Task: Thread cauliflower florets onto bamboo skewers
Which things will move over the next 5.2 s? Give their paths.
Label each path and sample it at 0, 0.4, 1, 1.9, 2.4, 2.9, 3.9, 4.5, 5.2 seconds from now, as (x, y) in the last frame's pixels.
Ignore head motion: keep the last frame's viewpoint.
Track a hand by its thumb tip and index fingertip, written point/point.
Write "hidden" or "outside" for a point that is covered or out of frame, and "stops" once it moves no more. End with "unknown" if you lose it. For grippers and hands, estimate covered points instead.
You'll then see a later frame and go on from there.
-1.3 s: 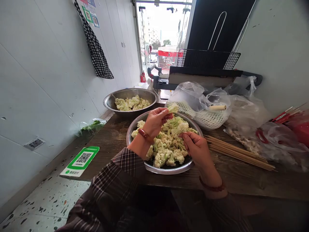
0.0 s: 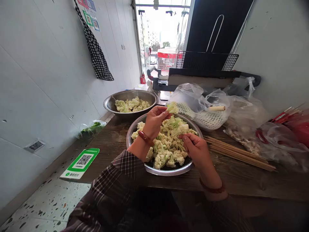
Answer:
large cauliflower floret: (172, 108) (170, 109) (171, 109) (172, 109) (175, 111) (179, 116) (179, 114) (180, 114) (177, 114)
left hand: (171, 110)/(167, 110) (167, 108)/(165, 111) (169, 109)/(167, 112) (172, 112)/(167, 112) (173, 115)/(170, 115) (177, 119)/(173, 119) (176, 115)/(177, 116) (177, 114)/(177, 114) (174, 113)/(175, 118)

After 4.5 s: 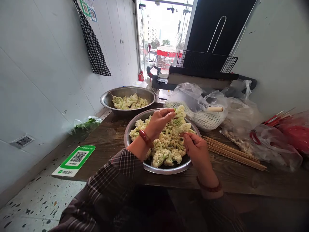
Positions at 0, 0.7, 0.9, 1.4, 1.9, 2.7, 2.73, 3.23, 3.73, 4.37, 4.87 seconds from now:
left hand: (178, 113)/(177, 113) (175, 112)/(175, 117) (176, 112)/(176, 117) (177, 111)/(180, 119) (172, 106)/(176, 110) (185, 122)/(183, 112) (186, 122)/(184, 111) (189, 124)/(187, 114) (183, 115)/(177, 106) (181, 116)/(177, 109) (185, 119)/(181, 109)
right hand: (184, 134)/(178, 136) (181, 136)/(176, 138) (182, 135)/(177, 136) (182, 135)/(177, 138) (184, 134)/(178, 135) (184, 133)/(179, 136) (184, 133)/(180, 136) (185, 134)/(181, 139) (184, 134)/(180, 138) (183, 135)/(179, 140) (184, 135)/(182, 144)

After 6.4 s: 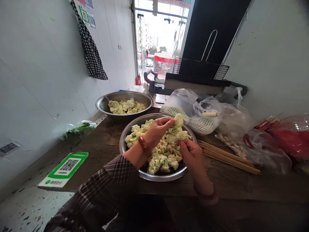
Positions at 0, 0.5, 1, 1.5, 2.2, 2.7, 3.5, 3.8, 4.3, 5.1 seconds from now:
bamboo skewer with cauliflower: (181, 138) (180, 136) (188, 135) (189, 135) (190, 135) (188, 135) (183, 136) (182, 136) (180, 137) (175, 139)
large cauliflower floret: (178, 121) (175, 120) (186, 120) (189, 118) (190, 118) (187, 119) (180, 119) (177, 119) (175, 120) (167, 124)
small cauliflower floret: hidden hidden hidden hidden hidden hidden (164, 113) (164, 114) (160, 116) (156, 115)
left hand: (176, 119)/(176, 124) (176, 119)/(173, 125) (171, 115)/(173, 119) (168, 123)/(169, 123) (167, 131)/(165, 133) (167, 130)/(167, 132) (166, 117)/(162, 117) (165, 119)/(160, 116) (162, 116)/(162, 111) (160, 114)/(157, 108)
right hand: (179, 142)/(176, 147) (178, 140)/(175, 145) (187, 137)/(183, 140) (190, 136)/(185, 140) (190, 136)/(185, 139) (187, 137)/(183, 139) unknown

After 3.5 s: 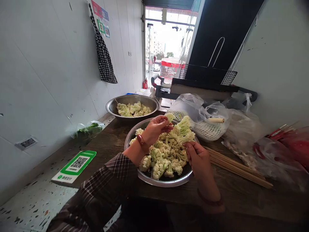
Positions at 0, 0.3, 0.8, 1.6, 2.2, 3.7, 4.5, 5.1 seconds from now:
bamboo skewer with cauliflower: (189, 140) (187, 141) (185, 141) (180, 144) (180, 143) (181, 144) stops
large cauliflower floret: (185, 124) (183, 124) (181, 124) (173, 128) (174, 128) (175, 127) (176, 127) (178, 128)
small cauliflower floret: (169, 117) (170, 118) (166, 119) (162, 119) (163, 118) (166, 119) (167, 120) (170, 125)
left hand: (172, 121)/(167, 120) (171, 123)/(166, 120) (168, 120)/(168, 115) (166, 118)/(163, 112) (165, 118)/(162, 114) (167, 119)/(164, 117) (168, 121)/(166, 120) (173, 126)/(171, 125)

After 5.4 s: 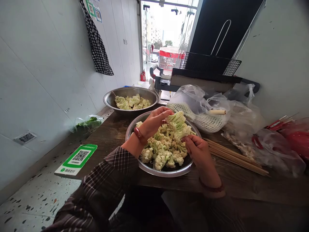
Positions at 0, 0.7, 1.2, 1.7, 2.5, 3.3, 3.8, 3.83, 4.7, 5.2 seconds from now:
bamboo skewer with cauliflower: (184, 136) (183, 136) (193, 132) (193, 132) (194, 132) (194, 132) (193, 132) (193, 132) (181, 136) (182, 135)
large cauliflower floret: (179, 121) (177, 122) (192, 119) (193, 118) (193, 117) (193, 118) (192, 118) (192, 118) (175, 123) (176, 122)
small cauliflower floret: (170, 119) (171, 120) (185, 115) (187, 114) (185, 114) (186, 114) (186, 114) (186, 114) (167, 122) (168, 121)
tiny cauliflower floret: hidden hidden hidden hidden hidden hidden (178, 129) (178, 129) (170, 113) (170, 112)
left hand: (173, 113)/(173, 115) (177, 117)/(170, 123) (173, 113)/(174, 115) (164, 128)/(165, 129) (164, 116)/(164, 118) (177, 138)/(181, 140) (177, 134)/(178, 137) (176, 133)/(178, 134) (168, 112)/(164, 112) (170, 112)/(165, 112)

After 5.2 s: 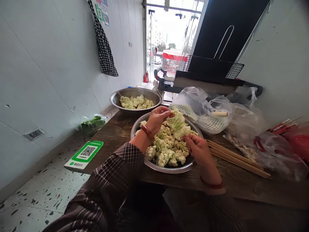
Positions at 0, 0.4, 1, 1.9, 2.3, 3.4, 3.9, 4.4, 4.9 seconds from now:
left hand: (173, 112)/(169, 111) (174, 112)/(169, 112) (171, 114)/(171, 114) (173, 117)/(172, 116) (176, 114)/(174, 115) (175, 113)/(171, 119) (178, 115)/(170, 121) (175, 109)/(173, 117) (170, 114)/(166, 119)

